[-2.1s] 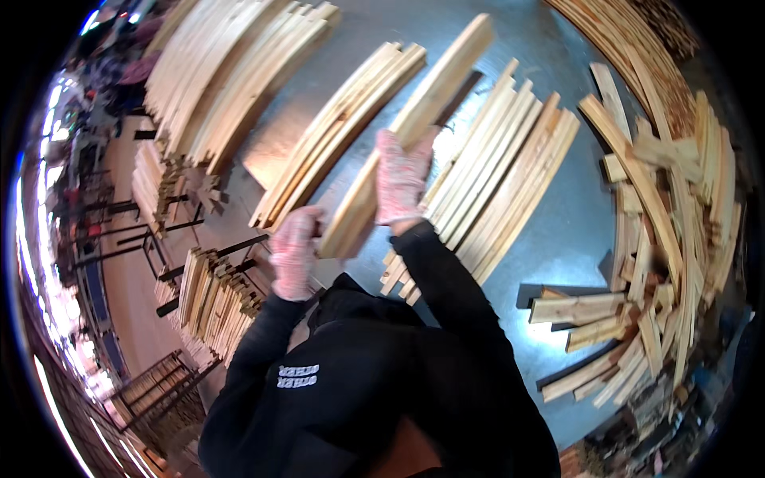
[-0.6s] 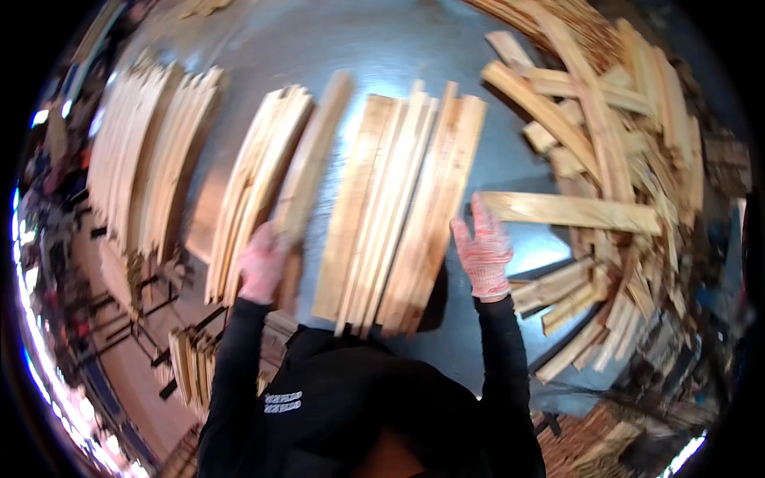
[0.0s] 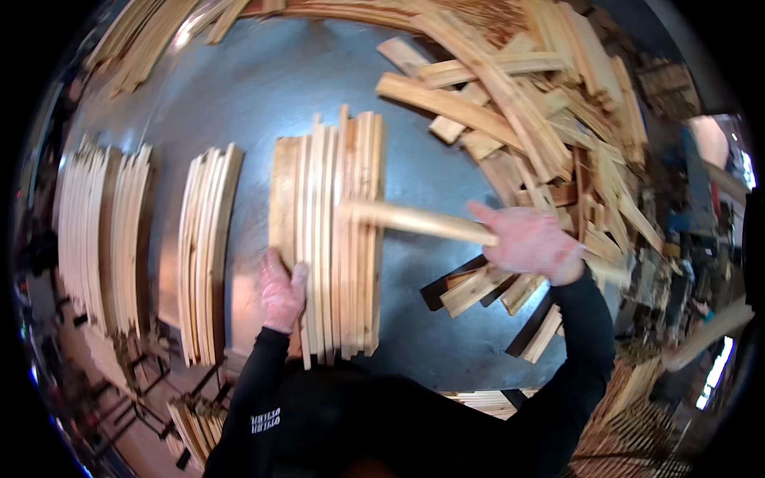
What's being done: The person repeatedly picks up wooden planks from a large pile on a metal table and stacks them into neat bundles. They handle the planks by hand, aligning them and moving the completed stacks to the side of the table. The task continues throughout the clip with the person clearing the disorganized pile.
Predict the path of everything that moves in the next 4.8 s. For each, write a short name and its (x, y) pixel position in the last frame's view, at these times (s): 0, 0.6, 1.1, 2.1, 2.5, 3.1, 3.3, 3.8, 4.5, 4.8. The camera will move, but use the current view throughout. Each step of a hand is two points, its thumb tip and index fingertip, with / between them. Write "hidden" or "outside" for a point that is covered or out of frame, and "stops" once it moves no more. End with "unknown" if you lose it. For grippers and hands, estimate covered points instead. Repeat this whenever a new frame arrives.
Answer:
small bundle of wooden planks: (203, 251) (203, 251) (203, 249) (201, 244) (134, 306) (131, 281) (201, 283) (171, 323) stops
wide bundle of wooden planks: (332, 239) (347, 242) outside (258, 275) (158, 288) (82, 321) (82, 321) (155, 266) (183, 253) (183, 253)
pale wooden plank: (466, 231) (398, 233) hidden hidden hidden hidden hidden hidden hidden hidden
reddish wooden plank: hidden hidden hidden hidden hidden hidden hidden hidden (161, 292) (341, 300)
left hand: (306, 269)/(270, 248) (341, 196)/(307, 168) (208, 29)/(239, 15) (223, 290)/(184, 257) (157, 361)/(143, 325) (183, 362)/(151, 318) (243, 314)/(221, 278) (162, 336)/(156, 345) (183, 369)/(165, 352) (267, 370)/(243, 335)
right hand: (490, 244)/(492, 214) (378, 192)/(403, 172) (513, 30)/outside (340, 279)/(366, 245) (253, 285)/(279, 246) (235, 257)/(234, 233) (296, 187)/(312, 166) (192, 135)/(204, 115) (176, 136)/(183, 87) (319, 297)/(341, 279)

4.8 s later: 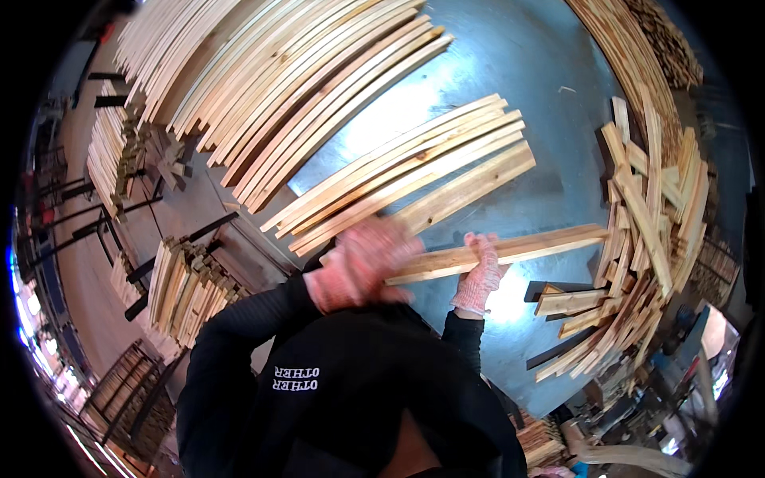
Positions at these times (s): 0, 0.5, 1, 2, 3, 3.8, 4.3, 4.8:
small bundle of wooden planks: (394, 171) (416, 166) (420, 180) (400, 195) (317, 30) (221, 2) (201, 3) (100, 105)
reddish wooden plank: (490, 255) (449, 218) (436, 199) hidden hidden hidden hidden hidden
left hand: (407, 287)/(419, 242) (368, 223)/(351, 163) (374, 223)/(353, 159) (402, 208)/(398, 150) (297, 137)/(276, 86) (218, 23)/(219, 4) (202, 1)/outside (119, 115)/(113, 117)
right hand: (477, 241)/(495, 236) (421, 224)/(419, 206) (404, 210)/(414, 199) (418, 204)/(433, 181) (338, 146)/(334, 121) (243, 24)/(269, 17) outside (121, 97)/(128, 84)

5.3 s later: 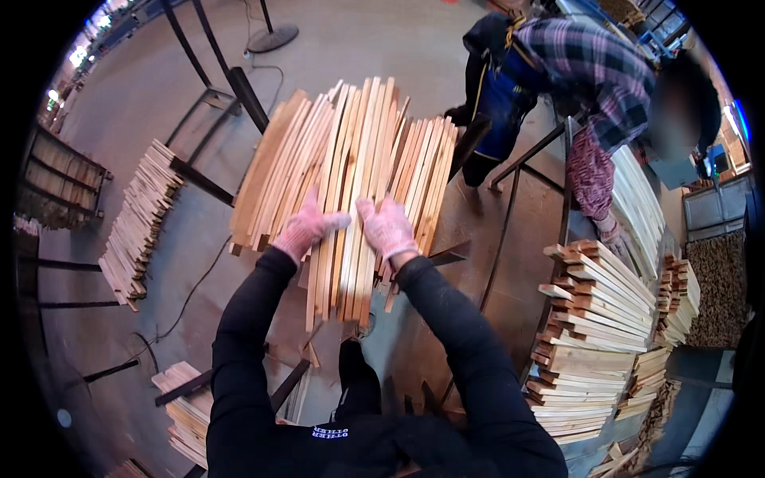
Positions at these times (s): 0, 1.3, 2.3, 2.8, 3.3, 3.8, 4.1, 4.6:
left hand: (349, 219)/(323, 186) (428, 395)/(442, 366) outside outside outside outside outside outside
right hand: (361, 201)/(382, 204) (460, 474)/(472, 463) outside outside outside outside outside outside

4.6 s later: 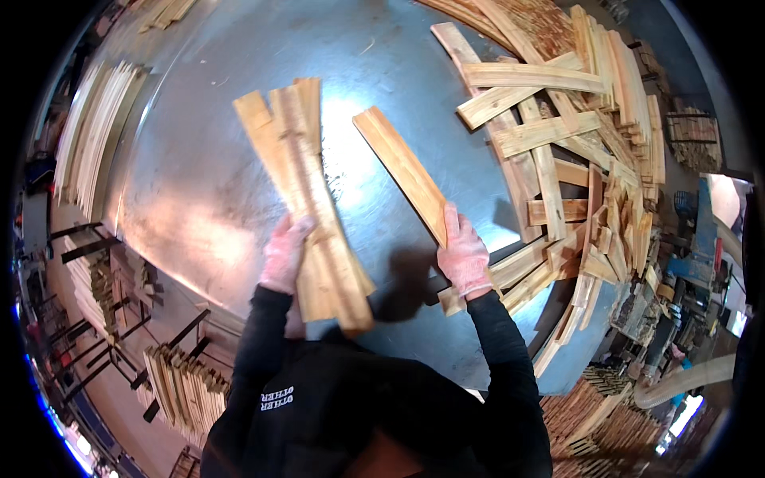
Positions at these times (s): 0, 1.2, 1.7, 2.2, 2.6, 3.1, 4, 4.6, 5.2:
orange-toned wooden plank: (415, 185) (305, 155) hidden hidden hidden hidden hidden hidden hidden
bundle of edge-stacked wooden planks: hidden (285, 163) (273, 153) (240, 166) (239, 177) stops
tan wooden plank: hidden (393, 134) (289, 182) (250, 168) hidden hidden hidden hidden hidden
yellowish wooden plank: hidden (413, 128) (329, 166) (260, 181) (262, 178) (262, 178) (262, 178) hidden hidden
yellowish knotty plank: hidden (545, 143) (545, 143) (545, 143) (528, 137) (408, 221) (352, 171) (251, 171) hidden
brownish wooden plank: hidden (533, 52) (533, 52) (533, 52) (533, 52) (494, 59) (368, 191) (275, 182) (272, 196)
light wooden plank: hidden (539, 134) (539, 134) (539, 134) (539, 134) (539, 134) (498, 126) (437, 205) (319, 204)
pinkish wooden plank: (500, 131) (500, 131) (500, 131) (500, 131) (500, 131) (500, 131) (500, 131) (398, 180) (404, 183)
left hand: (309, 220)/(312, 210) (299, 223)/(259, 185) (275, 223)/(252, 192) (253, 225)/(212, 192) (306, 213)/(275, 172) (381, 272)/(383, 261) (359, 244)/(348, 225) (276, 240)/(252, 212) (316, 255)/(299, 242)
right hand: (428, 242)/(450, 202) (387, 239)/(409, 205) (321, 193)/(359, 161) (286, 202)/(291, 186) (482, 187)/(496, 188) (462, 105)/(495, 94) (483, 182)/(516, 156) (438, 250)/(413, 235) (335, 252)/(353, 223)

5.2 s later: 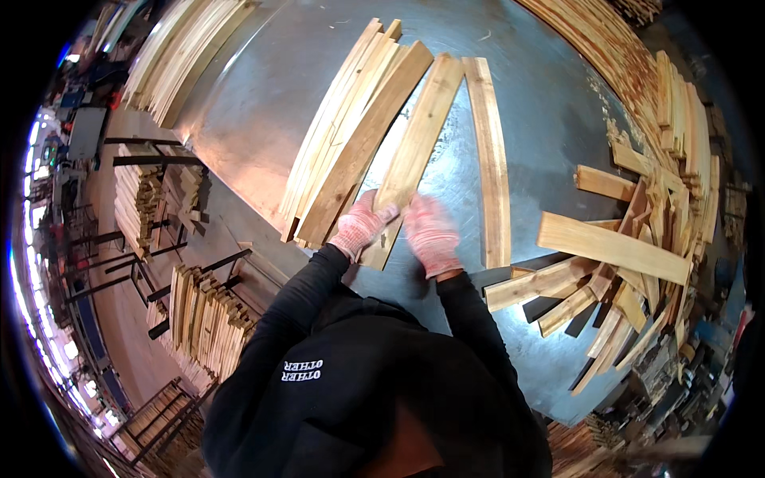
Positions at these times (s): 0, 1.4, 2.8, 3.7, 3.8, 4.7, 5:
bundle of edge-stacked wooden planks: (335, 125) (346, 132) (351, 129) stops
pinkish wooden plank: (491, 161) (426, 176) hidden hidden hidden hidden hidden
smooth yellow wooden plank: (613, 247) (613, 247) (613, 247) (613, 247) (613, 247) (613, 247) (472, 179)
long tan wooden plank: hidden hidden hidden (247, 88) (234, 81) (240, 112) (240, 112)
left hand: (391, 209)/(375, 195) (350, 214)/(335, 177) (325, 191)/(305, 145) (169, 149)/(169, 129) (195, 156)/(191, 144) (321, 130)/(311, 107) (430, 198)/(448, 230)
right hand: (411, 210)/(436, 186) (412, 199)/(465, 181) (388, 41)/(394, 18) (447, 69)/(491, 74) (501, 103)/(545, 131) (494, 220)/(526, 237) (458, 215)/(467, 201)

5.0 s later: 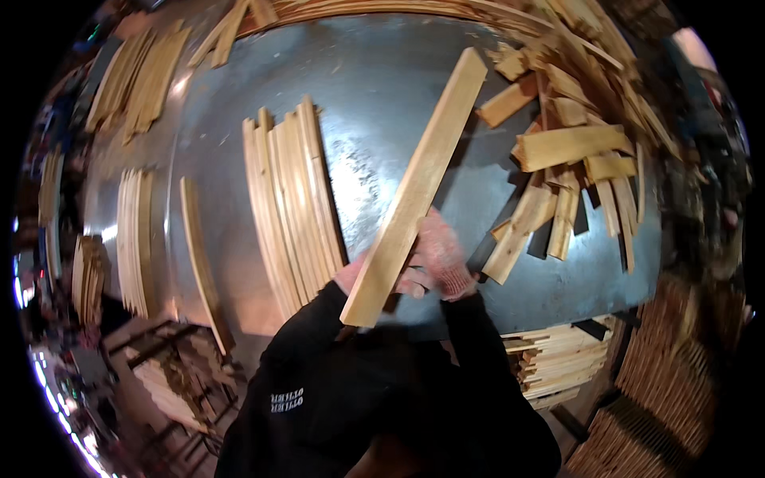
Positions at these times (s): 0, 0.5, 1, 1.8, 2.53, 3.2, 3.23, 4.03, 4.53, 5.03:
bundle of edge-stacked wooden planks: (290, 209) (290, 209) (290, 209) (290, 209) (290, 209) (290, 209) (298, 206) (271, 168) (301, 224) (229, 241)
smooth yellow wooden plank: (416, 185) (389, 217) (345, 217) (211, 239) (211, 239) (211, 239) (211, 239) (211, 239) (212, 254) (219, 230)
orange-tan wooden plank: (574, 146) (561, 145) (449, 187) (426, 189) (145, 141) hidden hidden hidden hidden hidden
left hand: (393, 228)/(427, 241) (333, 227)/(377, 232) (328, 276)/(321, 253) (231, 290)/(209, 277) (165, 202)/(166, 207) (256, 176)/(247, 164) (272, 184)/(253, 169) (266, 186)/(262, 175) (221, 280)/(193, 280) (215, 276)/(210, 268)
right hand: (426, 222)/(425, 206) (554, 133)/(541, 129) (444, 254)/(447, 247) (448, 232)/(424, 209) (348, 201)/(349, 187) (342, 177)/(351, 159) (336, 176)/(346, 154) (306, 193)/(323, 146) (330, 254)/(337, 210) (250, 268)/(261, 226)

